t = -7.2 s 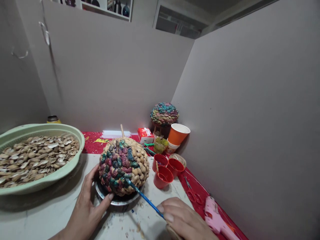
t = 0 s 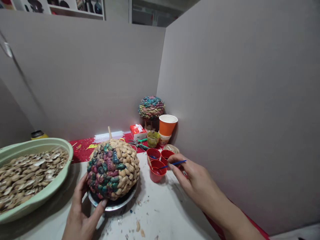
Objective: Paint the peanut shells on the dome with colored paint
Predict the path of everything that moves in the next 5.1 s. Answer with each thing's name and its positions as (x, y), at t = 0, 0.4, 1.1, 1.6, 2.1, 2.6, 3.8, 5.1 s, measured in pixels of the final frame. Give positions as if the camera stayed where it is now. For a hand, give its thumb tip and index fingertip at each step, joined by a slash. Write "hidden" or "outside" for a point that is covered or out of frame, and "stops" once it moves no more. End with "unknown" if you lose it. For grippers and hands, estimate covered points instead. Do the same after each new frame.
blue paintbrush: (170, 165) (164, 169) (167, 162) (171, 159) (179, 153) (174, 159) (167, 184) (166, 188)
right hand: (171, 164)/(168, 165) (164, 169)/(162, 172) (167, 161)/(164, 162) (171, 156)/(170, 156) (177, 148)/(180, 148) (178, 154)/(177, 156) (168, 182)/(168, 184) (164, 187)/(166, 188)

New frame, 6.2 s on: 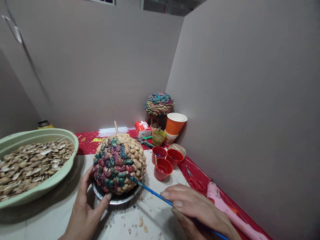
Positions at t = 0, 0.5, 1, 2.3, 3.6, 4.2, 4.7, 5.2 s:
blue paintbrush: (175, 205) (174, 206) (181, 194) (180, 197) (179, 198) (182, 194) (186, 201) (185, 198)
right hand: (174, 204)/(171, 207) (175, 207)/(171, 210) (180, 191)/(179, 194) (179, 194)/(178, 197) (177, 195)/(175, 197) (178, 193)/(179, 194) (179, 197)/(179, 202) (177, 195)/(179, 196)

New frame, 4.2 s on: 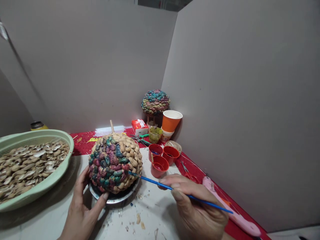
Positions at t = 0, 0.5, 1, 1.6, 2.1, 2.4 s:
blue paintbrush: (176, 191) (180, 197) (179, 194) (178, 191) (182, 187) (179, 186)
right hand: (173, 190)/(173, 191) (174, 194)/(173, 199) (171, 192)/(173, 193) (174, 187)/(173, 191) (176, 184)/(175, 188) (173, 186)/(172, 189)

